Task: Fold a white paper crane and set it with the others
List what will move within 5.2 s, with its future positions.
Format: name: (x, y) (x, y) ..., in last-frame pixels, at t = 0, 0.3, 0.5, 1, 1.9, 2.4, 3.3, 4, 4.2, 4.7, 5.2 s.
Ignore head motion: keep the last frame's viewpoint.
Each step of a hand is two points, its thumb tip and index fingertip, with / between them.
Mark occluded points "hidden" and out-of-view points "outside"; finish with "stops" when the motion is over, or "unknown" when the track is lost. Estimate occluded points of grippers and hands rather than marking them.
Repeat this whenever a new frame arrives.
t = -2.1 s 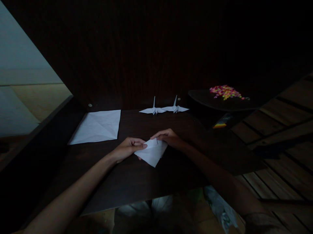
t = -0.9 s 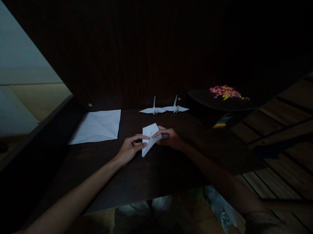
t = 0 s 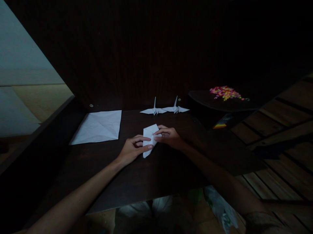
left hand: (152, 147)/(151, 141) (154, 149)/(150, 142) (153, 148)/(150, 140) (153, 152)/(154, 146) (143, 151)/(149, 148) (144, 150)/(146, 151) (141, 154)/(146, 152) (144, 154)/(144, 156) (146, 151)/(145, 150) (146, 148)/(146, 145) (146, 151)/(147, 144)
right hand: (155, 140)/(154, 136) (155, 136)/(154, 131) (155, 135)/(153, 134) (154, 138)/(152, 137) (159, 134)/(157, 135) (159, 134)/(157, 134) (150, 146)/(145, 138) stops

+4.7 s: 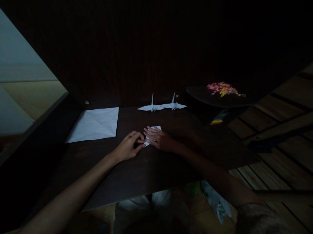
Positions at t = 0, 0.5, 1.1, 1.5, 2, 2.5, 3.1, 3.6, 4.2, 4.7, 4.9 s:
partly folded white origami paper: (151, 135) (151, 135) (147, 135) (147, 135) (146, 135) (147, 139) (146, 142) (147, 145) stops
left hand: (144, 144)/(143, 142) (143, 148)/(145, 141) (147, 147)/(147, 142) (148, 148)/(149, 136) (147, 145)/(148, 134) (144, 141)/(147, 138) (142, 137)/(143, 128) (146, 144)/(145, 142) (149, 150)/(149, 140) stops
right hand: (147, 142)/(143, 134) (148, 141)/(142, 134) (149, 142)/(145, 132) (149, 148)/(146, 132) (149, 144)/(146, 132) (151, 138)/(147, 132) (151, 138)/(148, 128) (150, 146)/(147, 142) (151, 148)/(148, 143) (149, 145)/(148, 144) (148, 144)/(148, 142)

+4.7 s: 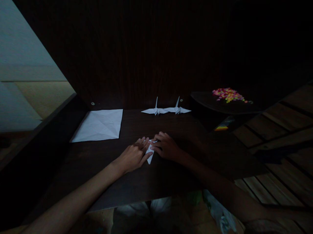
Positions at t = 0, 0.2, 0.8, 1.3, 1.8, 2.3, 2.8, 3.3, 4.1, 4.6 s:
partly folded white origami paper: (150, 150) (151, 150) (150, 150) (149, 149) (150, 147) (150, 146) (151, 147) (152, 144) (147, 137) (147, 139)
left hand: (151, 155)/(152, 143) (151, 153)/(152, 143) (151, 153)/(150, 138) (150, 150)/(150, 135) (150, 147)/(148, 133) (149, 141)/(145, 132) (150, 141)/(147, 134) (151, 141)/(150, 136) (144, 142)/(148, 140) (145, 149)/(146, 146)
right hand: (151, 149)/(151, 147) (151, 148)/(150, 146) (152, 148)/(152, 146) (153, 145)/(149, 141) (153, 138)/(152, 137) (153, 138)/(154, 133) (153, 140)/(154, 135) (154, 138)/(155, 135) (154, 145)/(152, 141) (152, 148)/(152, 146)

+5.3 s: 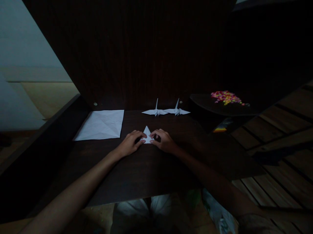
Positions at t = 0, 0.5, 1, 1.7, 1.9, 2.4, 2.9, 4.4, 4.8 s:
partly folded white origami paper: (147, 136) (147, 137) (147, 136) (148, 136) (149, 135) (152, 139) (153, 142) (151, 142) (149, 140)
left hand: (145, 141)/(147, 139) (141, 140)/(146, 139) (142, 141)/(147, 140) (145, 144)/(146, 141) (145, 141)/(149, 139) (148, 139)/(147, 140) (150, 142)/(148, 142) (147, 137)/(148, 138) (145, 137)/(143, 128)
right hand: (151, 142)/(150, 138) (152, 141)/(149, 141) (153, 140)/(149, 141) (151, 142)/(151, 142) (152, 139)/(150, 140) (154, 136)/(157, 139) (153, 137)/(156, 139) (159, 140)/(158, 139) (157, 136)/(156, 135)

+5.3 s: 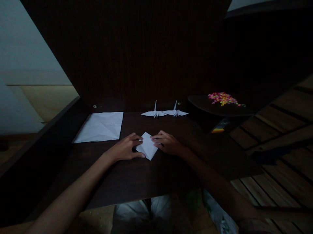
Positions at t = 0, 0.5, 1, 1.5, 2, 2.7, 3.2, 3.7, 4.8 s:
partly folded white origami paper: (148, 146) (148, 146) (147, 146) (146, 146) (147, 147) (150, 151) (153, 157) (155, 153) (149, 152)
left hand: (145, 157)/(145, 144) (141, 153)/(138, 150) (141, 148)/(141, 148) (139, 145)/(141, 139) (140, 145)/(144, 136) (144, 144)/(145, 137) (144, 148)/(149, 141) (144, 149)/(149, 143) (145, 143)/(145, 133)
right hand: (155, 145)/(150, 143) (155, 156)/(151, 144) (155, 147)/(152, 145) (155, 145)/(152, 144) (155, 145)/(152, 141) (154, 145)/(154, 140) (158, 150)/(154, 143) (161, 146)/(156, 140) (155, 148)/(156, 148)

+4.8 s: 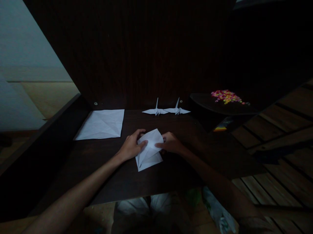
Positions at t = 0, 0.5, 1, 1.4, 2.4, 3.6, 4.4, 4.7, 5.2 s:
partly folded white origami paper: (150, 150) (151, 141) (151, 142) (149, 142) (144, 140) (150, 141) stops
left hand: (147, 141)/(146, 131) (153, 157)/(157, 150) (149, 155)/(153, 153) (151, 151)/(153, 143) (146, 144)/(152, 139) (148, 147)/(149, 140) (146, 146)/(149, 142) (150, 151)/(151, 140) (150, 152)/(151, 138)
right hand: (156, 146)/(157, 146) (154, 143)/(153, 139) (159, 134)/(160, 133) (160, 139)/(159, 138) (157, 138)/(152, 136) (164, 133)/(161, 131) (156, 140)/(154, 136) (155, 145)/(152, 136) (154, 157)/(152, 135)

